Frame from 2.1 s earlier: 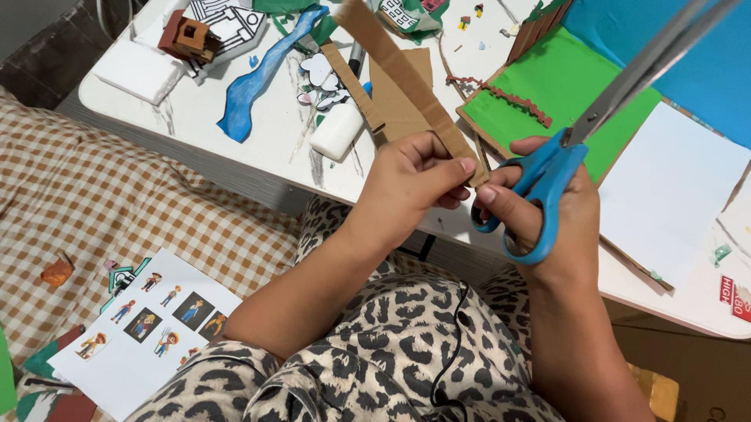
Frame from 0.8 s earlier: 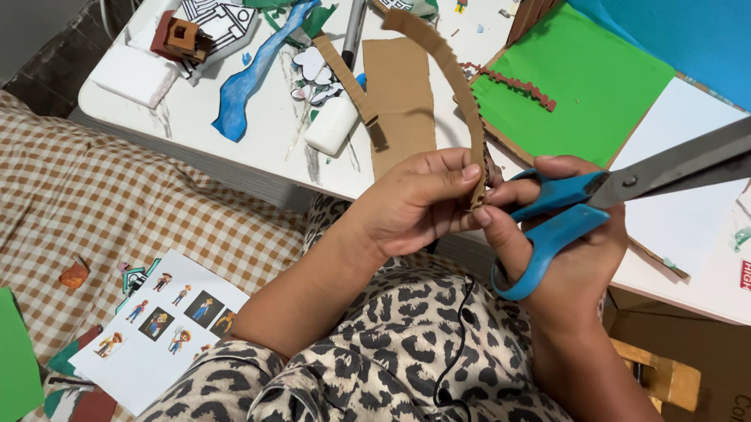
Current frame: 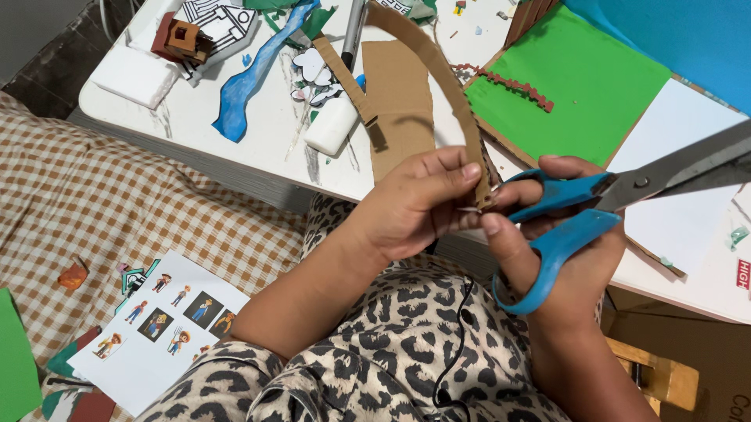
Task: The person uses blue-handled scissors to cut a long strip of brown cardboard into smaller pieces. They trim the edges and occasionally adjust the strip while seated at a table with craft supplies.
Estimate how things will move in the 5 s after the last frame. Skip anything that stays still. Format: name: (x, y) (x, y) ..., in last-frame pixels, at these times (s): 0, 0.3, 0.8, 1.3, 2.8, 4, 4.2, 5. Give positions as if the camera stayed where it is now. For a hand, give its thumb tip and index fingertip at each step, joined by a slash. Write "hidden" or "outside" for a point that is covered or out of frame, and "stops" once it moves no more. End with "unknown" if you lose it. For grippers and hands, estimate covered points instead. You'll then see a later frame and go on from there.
blue-handled scissors: (634, 185) (635, 168) (632, 169) (618, 159) (629, 123) (497, 166) (496, 148) (528, 129)
long corrugated cardboard strip: (449, 84) (404, 105) (390, 81) (430, 78) (413, 68) (326, 58) (334, 55) (490, 90)
thin cardboard offcut: (476, 153) (476, 153) (476, 153) (476, 153) (476, 153) (466, 159) (457, 147) (405, 105)
left hand: (473, 164)/(489, 173) (479, 167)/(487, 168) (449, 137)/(459, 135) (466, 149)/(470, 146) (413, 129)/(392, 98) (380, 127)/(368, 95) (389, 133)/(378, 100) (477, 204)/(490, 161)
right hand: (488, 220)/(548, 173) (494, 197)/(553, 166) (491, 202)/(548, 170) (489, 204)/(539, 164) (584, 197)/(637, 143) (506, 228)/(523, 179) (495, 209)/(517, 161) (488, 200)/(518, 158)

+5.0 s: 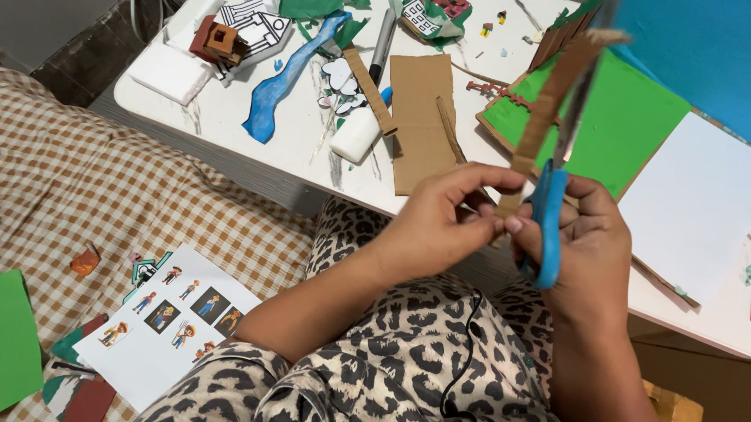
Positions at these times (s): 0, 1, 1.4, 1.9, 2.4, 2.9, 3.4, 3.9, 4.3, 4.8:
blue-handled scissors: (561, 152) (450, 136) (447, 150) stops
long corrugated cardboard strip: (543, 111) (478, 108) stops
cardboard rectangle with glued paper remnants: (432, 20) (452, 23) outside (499, 25) (489, 34) (505, 28) (498, 57) (547, 36) (512, 53) (490, 74)
green paper with building drawing: (420, 19) (452, 29) outside (480, 25) (459, 16) (470, 35) (451, 64) (385, 1) outside (378, 67)
dark red paper scrap: hidden hidden hidden outside outside outside outside outside (473, 24) (444, 38)
left hand: (504, 220)/(520, 180) (435, 39)/(442, 31) (443, 3)/(444, 3) (457, 68)/(461, 59) (429, 53)/(449, 35) (461, 58)/(433, 26) (471, 42)/(481, 49) (393, 39)/(367, 47) (399, 34)/outside (476, 37)/(480, 18)
right hand: (513, 218)/(544, 180) (480, 188)/(480, 164) (527, 59)/(537, 34) (494, 70)/(499, 12) (508, 69)/(488, 34) (505, 76)/(500, 39) (514, 57)/(500, 51) (566, 42)/(550, 42) (521, 61)/(516, 52) (498, 62)/(494, 79)

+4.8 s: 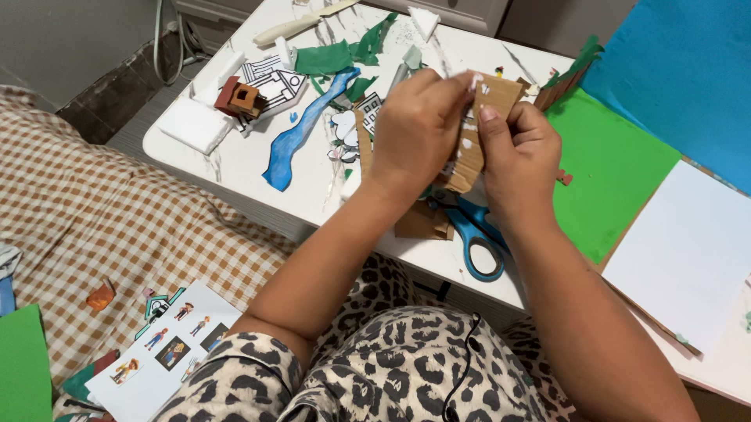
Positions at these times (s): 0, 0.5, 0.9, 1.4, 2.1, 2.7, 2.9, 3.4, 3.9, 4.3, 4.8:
cardboard rectangle with glued paper remnants: (479, 131) (508, 100) (509, 101) (512, 108) (494, 114) (491, 145) (518, 140) (508, 123) (527, 98) (532, 87) (540, 100)
red-brown fence cutout: (564, 177) hidden hidden hidden hidden (525, 161) (544, 154) (596, 93) (549, 107) (547, 105) (545, 134)
dark red paper scrap: (436, 94) (414, 104) (346, 168) stops
left hand: (466, 90)/(469, 74) (404, 100)/(403, 68) (457, 135)/(452, 126) (467, 158)/(464, 152) (462, 144)/(471, 115) (475, 164)/(495, 126) (500, 150)/(519, 129) (495, 130)/(506, 122) (507, 112)/(511, 85) (515, 109)/(513, 78) (533, 137)/(527, 101)
right hand: (488, 111)/(486, 126) (539, 87)/(528, 101) (534, 87)/(521, 97) (519, 99)/(519, 88) (522, 97)/(504, 103) (535, 172)/(543, 161) (554, 168)/(554, 163) (600, 126)/(593, 127) (537, 142)/(533, 144) (537, 147)/(537, 146) (558, 140)/(555, 133)

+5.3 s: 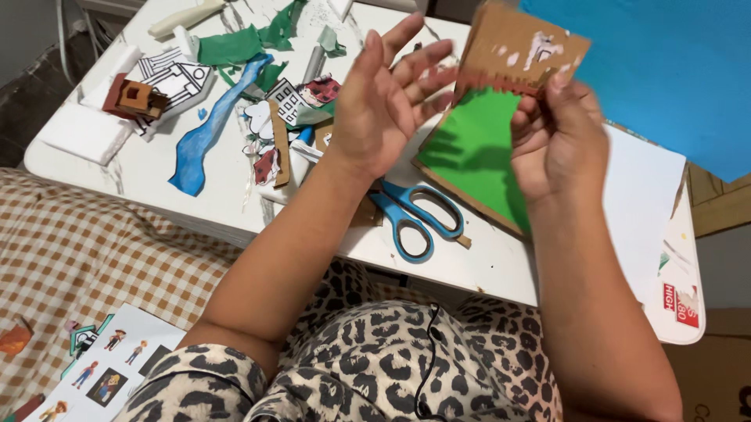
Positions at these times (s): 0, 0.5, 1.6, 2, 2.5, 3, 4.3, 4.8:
blue-handled scissors: (385, 197) (385, 197) (385, 197) (385, 197) (385, 197) (385, 197) (463, 171) (448, 158)
cardboard rectangle with glued paper remnants: (522, 53) (451, 78) (498, 152) (500, 154) (497, 156) (484, 96) outside (478, 24)
red-brown fence cutout: (499, 83) (418, 82) (489, 120) (486, 122) (487, 128) (455, 72) outside (439, 15)
left hand: (394, 50)/(424, 23) (442, 100)/(442, 96) (474, 151)/(482, 108) (476, 154)/(484, 130) (475, 159)/(479, 148) (452, 110)/(460, 92) (411, 19)/outside (442, 52)/(444, 25)
right hand: (556, 79)/(551, 88) (484, 108)/(486, 104) (537, 84)/(539, 95) (532, 83)/(534, 90) (521, 87)/(523, 93) (464, 223)/(471, 199) (467, 259)/(456, 208) (450, 247)/(446, 191)

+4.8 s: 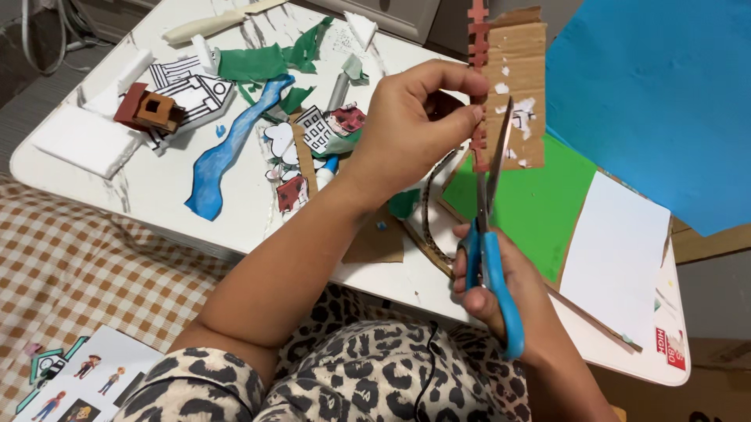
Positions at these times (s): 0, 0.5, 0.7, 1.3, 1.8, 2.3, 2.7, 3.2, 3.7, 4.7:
blue-handled scissors: (483, 217) (489, 217) (490, 218) (490, 223) (508, 221) (484, 230) (481, 232) (480, 234) (479, 245) (467, 309)
cardboard rectangle with glued paper remnants: (514, 94) (522, 102) (525, 107) (529, 109) (549, 107) (513, 112) (510, 118) (512, 125) (510, 145) (489, 276)
red-brown fence cutout: (479, 80) (488, 91) (489, 97) (489, 99) (433, 84) hidden hidden hidden hidden hidden
left hand: (478, 112)/(482, 88) (482, 125)/(489, 105) (483, 129)/(491, 109) (482, 132)/(488, 110) (432, 101)/(435, 82) (461, 98)/(457, 29) (478, 107)/(479, 52) (483, 111)/(484, 56) (485, 125)/(487, 72) (463, 223)/(454, 218)
right hand: (474, 300)/(459, 236) (479, 295)/(461, 240) (478, 294)/(460, 242) (463, 291)/(462, 256) (479, 286)/(472, 252) (477, 306)/(455, 263) (469, 309)/(454, 264) (449, 301)/(455, 263) (443, 298)/(457, 278) (436, 360)/(448, 335)

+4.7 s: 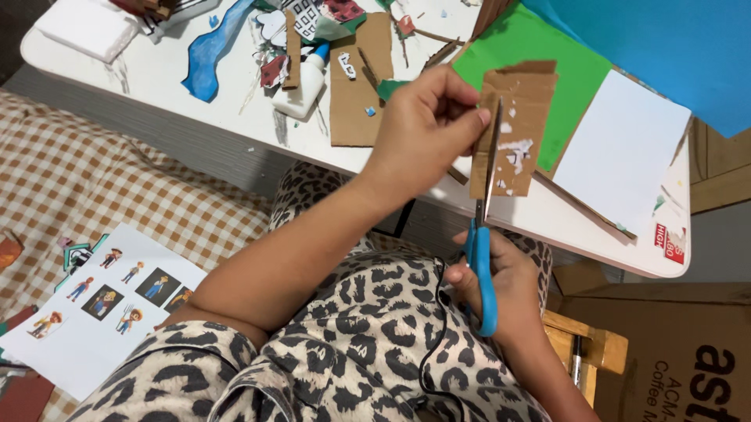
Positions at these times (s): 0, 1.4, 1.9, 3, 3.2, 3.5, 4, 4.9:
blue-handled scissors: (481, 211) (483, 215) (476, 206) (439, 130) (540, 67) (553, 6) (514, 75) (514, 93)
cardboard rectangle with glued paper remnants: (514, 131) (510, 147) (494, 139) (450, 73) stops
short narrow cardboard strip: (480, 147) (478, 159) (469, 156) (404, 92) (404, 92) outside outside (495, 9)
left hand: (483, 107)/(472, 102) (476, 110)/(468, 133) (460, 106)/(449, 131) (403, 52)/(403, 75) (423, 30)/(427, 37) outside outside/(461, 11) (483, 10)/(470, 28)
right hand: (445, 266)/(459, 245) (442, 256)/(462, 246) (439, 243)/(454, 232) (465, 159)/(437, 185) (512, 136)/(500, 118) (530, 99)/(520, 62) (552, 130)/(494, 137) (500, 155)/(502, 152)

